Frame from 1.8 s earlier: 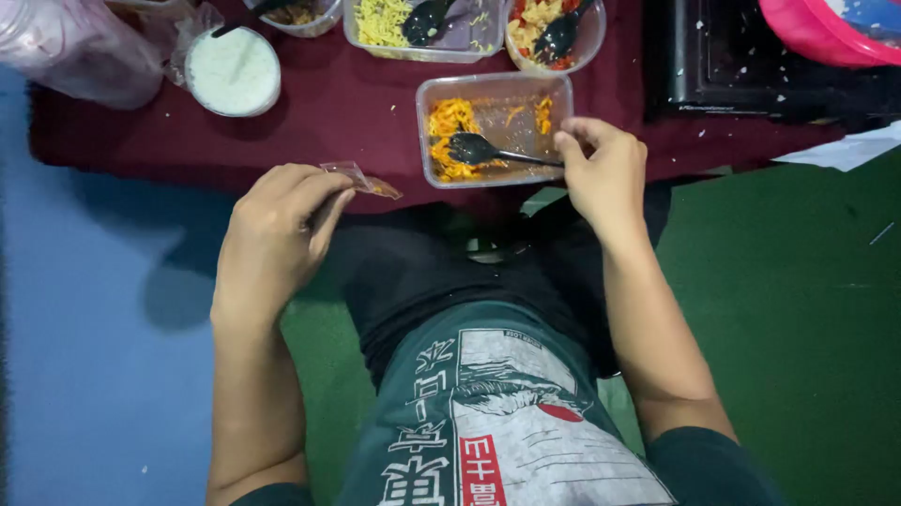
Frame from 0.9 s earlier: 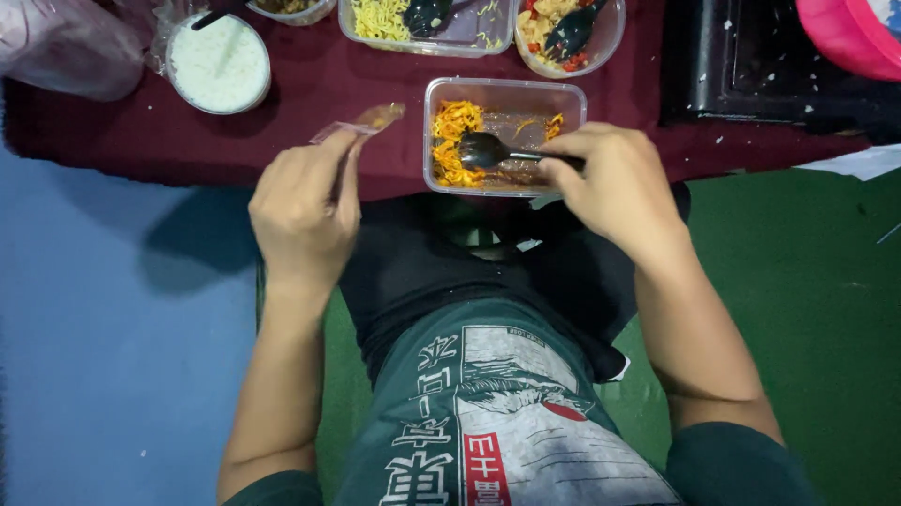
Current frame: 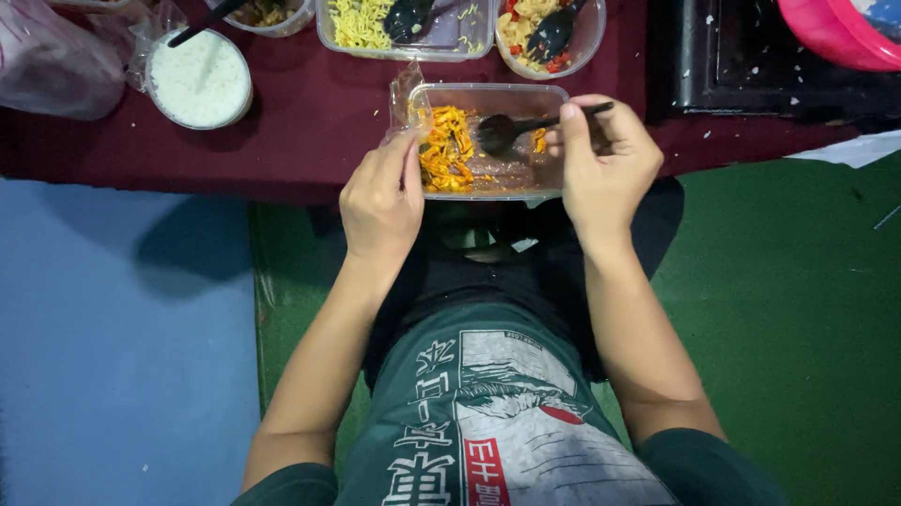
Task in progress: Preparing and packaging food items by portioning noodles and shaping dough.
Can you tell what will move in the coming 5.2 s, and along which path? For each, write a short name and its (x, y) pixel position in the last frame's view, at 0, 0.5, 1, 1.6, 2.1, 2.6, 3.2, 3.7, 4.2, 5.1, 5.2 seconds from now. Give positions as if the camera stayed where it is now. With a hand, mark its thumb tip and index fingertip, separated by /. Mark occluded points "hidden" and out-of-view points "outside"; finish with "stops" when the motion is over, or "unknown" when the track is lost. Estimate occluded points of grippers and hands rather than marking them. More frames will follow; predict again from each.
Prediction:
black plastic spork: (542, 122) (533, 112) (508, 125) (545, 113) (628, 40) (593, 67) (576, 82) (536, 90) (519, 122) (508, 134) (490, 144)
small clear zip bag with orange food: (407, 98) (408, 95) (409, 94) (406, 94) (456, 83) (467, 92) (480, 111) (481, 117) (430, 108) (412, 116) (412, 114)
left hand: (418, 139)/(416, 132) (419, 141)/(417, 135) (421, 137)/(424, 130) (414, 119)/(402, 107) (459, 104)/(445, 98) (469, 105)/(458, 98) (476, 117)/(470, 107) (475, 118)/(474, 105) (422, 113)/(422, 103) (407, 117)/(407, 106) (406, 118)/(406, 108)
right hand: (569, 106)/(569, 101) (567, 105)/(563, 98) (535, 112)/(530, 107) (583, 97)/(578, 93) (698, 16)/(691, 22) (637, 62)/(636, 58) (613, 73)/(611, 66) (557, 77)/(544, 74) (528, 126)/(526, 121) (523, 137)/(511, 133) (507, 149)/(496, 151)

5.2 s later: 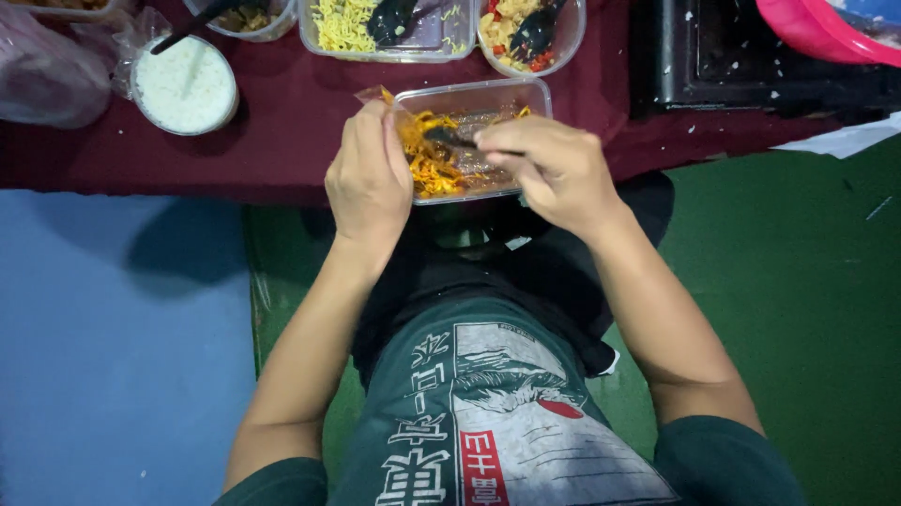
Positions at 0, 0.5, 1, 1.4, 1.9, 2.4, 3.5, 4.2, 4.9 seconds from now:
black plastic spork: (472, 143) (486, 140) (517, 95) (484, 105) (499, 106) (564, 77) (539, 109) (549, 97) (488, 114)
small clear zip bag with orange food: (394, 115) (386, 114) (384, 117) (389, 114) (385, 110) (432, 103) (454, 119) (445, 119) (413, 107)
left hand: (388, 120)/(388, 109) (382, 116)/(380, 106) (380, 126)/(381, 112) (391, 129)/(387, 112) (375, 122)/(376, 105) (429, 116)/(425, 115) (461, 134)/(449, 130) (439, 124)/(435, 120) (402, 120)/(394, 120)
right hand: (488, 148)/(477, 150) (502, 139)/(492, 137) (544, 86)/(536, 80) (502, 85)/(499, 87) (531, 84)/(533, 85) (611, 59)/(611, 59) (562, 112)/(564, 106) (584, 93)/(580, 87) (514, 95)/(512, 97)

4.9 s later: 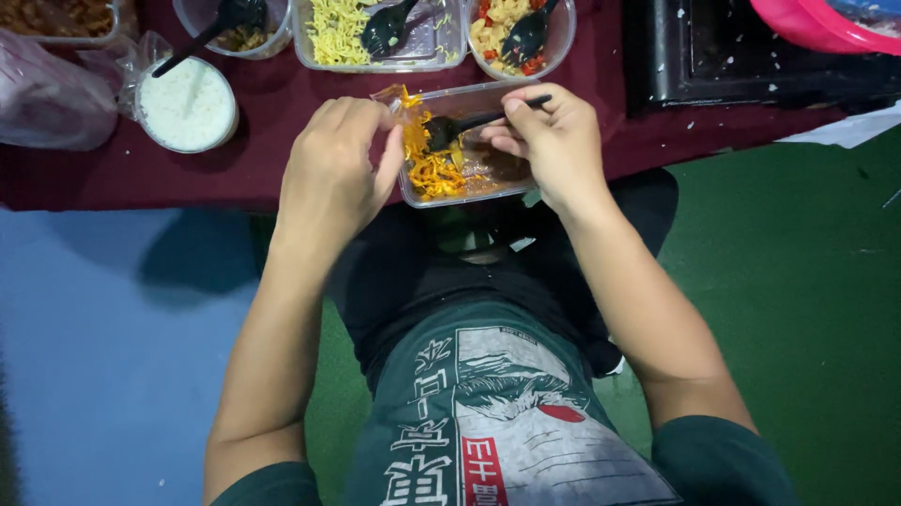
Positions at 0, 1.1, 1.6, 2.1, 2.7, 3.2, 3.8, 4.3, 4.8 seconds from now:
black plastic spork: (483, 119) (517, 111) (485, 121) (520, 113) (542, 105) (548, 125) (486, 121) (494, 119) (559, 98)
small clear zip bag with orange food: (405, 117) (443, 137) (449, 141) (436, 129) (438, 132) (423, 122) (413, 160) (416, 148) (436, 144)
left hand: (395, 130)/(388, 131) (433, 140)/(426, 139) (437, 149)/(437, 130) (429, 133)/(424, 130) (421, 120)/(409, 123) (408, 105)/(403, 105) (410, 179)/(409, 170) (409, 161)/(410, 148) (421, 148)/(418, 143)
right hand: (508, 99)/(506, 102) (562, 109)/(546, 102) (493, 129)/(493, 121) (555, 97)/(547, 101) (584, 88)/(573, 97) (578, 117)/(573, 118) (511, 109)/(502, 110) (527, 108)/(518, 106) (605, 88)/(595, 83)

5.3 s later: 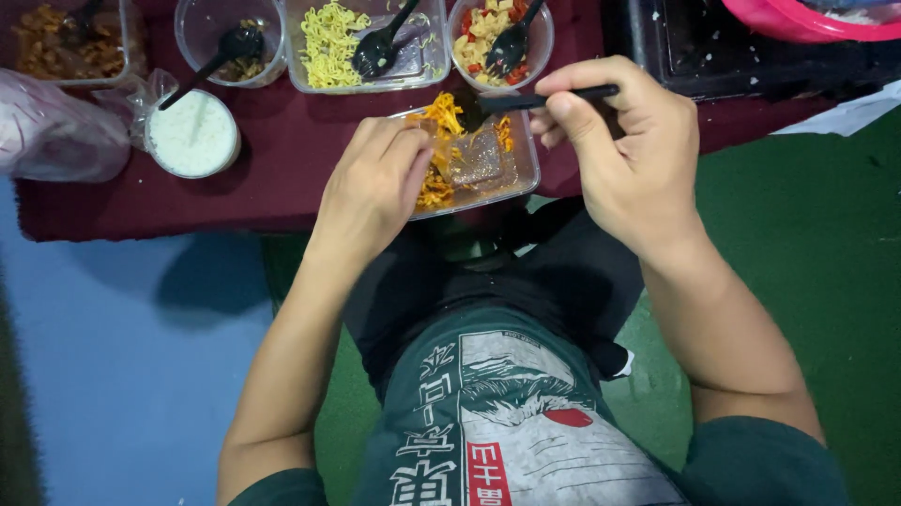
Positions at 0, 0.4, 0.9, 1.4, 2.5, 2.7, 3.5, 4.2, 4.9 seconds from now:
black plastic spork: (531, 100) (511, 108) (510, 117) (496, 123) (475, 110) (507, 91) (476, 169) stops
small clear zip bag with orange food: (439, 148) (438, 151) (431, 144) (436, 135) (439, 133) (437, 131) (384, 90) (450, 210) (465, 181)
left hand: (432, 152)/(426, 145) (426, 150)/(423, 146) (421, 141)/(417, 133) (423, 139)/(422, 136) (418, 140)/(417, 130) (417, 136)/(413, 138) (379, 88)/(371, 92) (457, 206)/(456, 199) (463, 186)/(464, 177)
right hand: (560, 90)/(546, 87) (535, 111)/(528, 103) (534, 126)/(531, 120) (529, 127)/(522, 124) (515, 108)/(511, 101) (566, 91)/(562, 88) (541, 154)/(561, 113) (473, 201)/(475, 198) (488, 187)/(490, 182)

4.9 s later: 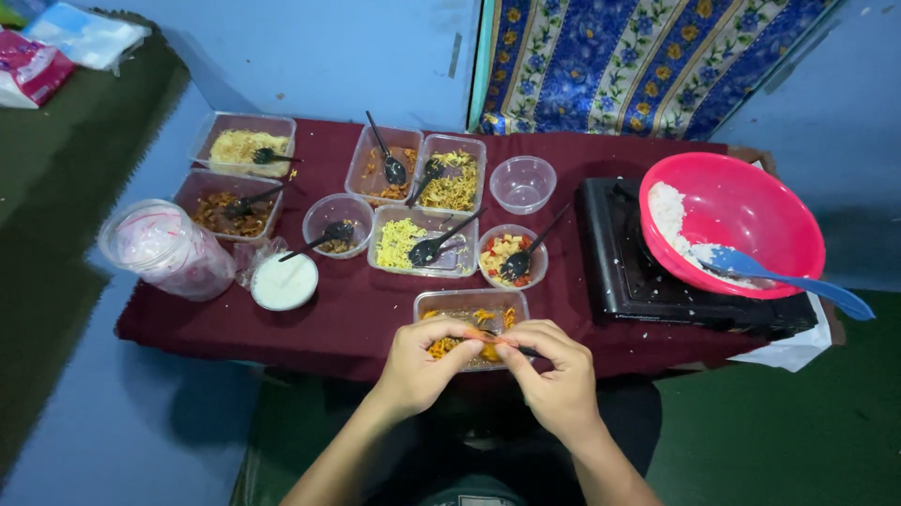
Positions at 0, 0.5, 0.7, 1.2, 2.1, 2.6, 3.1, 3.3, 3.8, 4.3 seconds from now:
small clear zip bag with orange food: (481, 342) (476, 354) (474, 357) (433, 342) (355, 298) stops
left hand: (480, 345)/(481, 339) (473, 349)/(474, 349) (471, 349)/(469, 346) (422, 326)/(423, 321) (369, 320)/(354, 309) (345, 319)/(339, 324) (172, 270)/(167, 279) (221, 283)/(223, 270) (243, 268)/(243, 270) (229, 287)/(223, 295)
right hand: (498, 346)/(500, 343) (482, 350)/(484, 351) (477, 348)/(478, 351) (478, 356)/(480, 333) (511, 355)/(518, 348) (511, 342)/(515, 342) (458, 330)/(456, 328) (450, 334)/(449, 330) (461, 338)/(459, 335) (418, 342)/(415, 321)

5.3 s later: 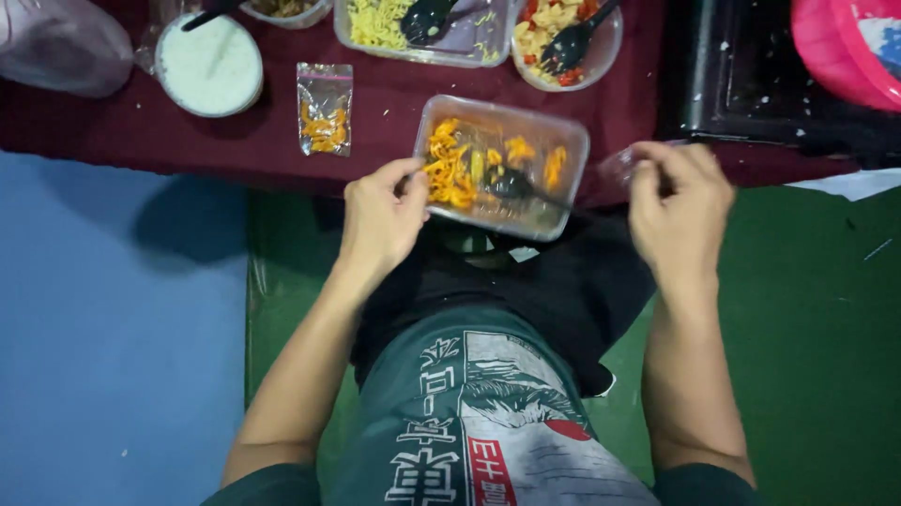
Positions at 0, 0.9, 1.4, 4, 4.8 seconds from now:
clear rectangular container of orange shredded food: (500, 167) (404, 122) outside hidden hidden
black plastic spork: (539, 194) (389, 199) outside hidden hidden
small empty clear zip bag: (629, 166) (492, 142) hidden (625, 144) (602, 136)
clear rectangular container of thin pale noodles: hidden hidden outside hidden (486, 160)
black plastic noodle spork: hidden hidden outside hidden (532, 204)
left hand: (420, 176)/(427, 165) (299, 61)/(297, 32) outside unknown
right hand: (645, 163)/(632, 147) (477, 128)/(486, 151) outside (627, 148)/(652, 91) (577, 154)/(646, 56)

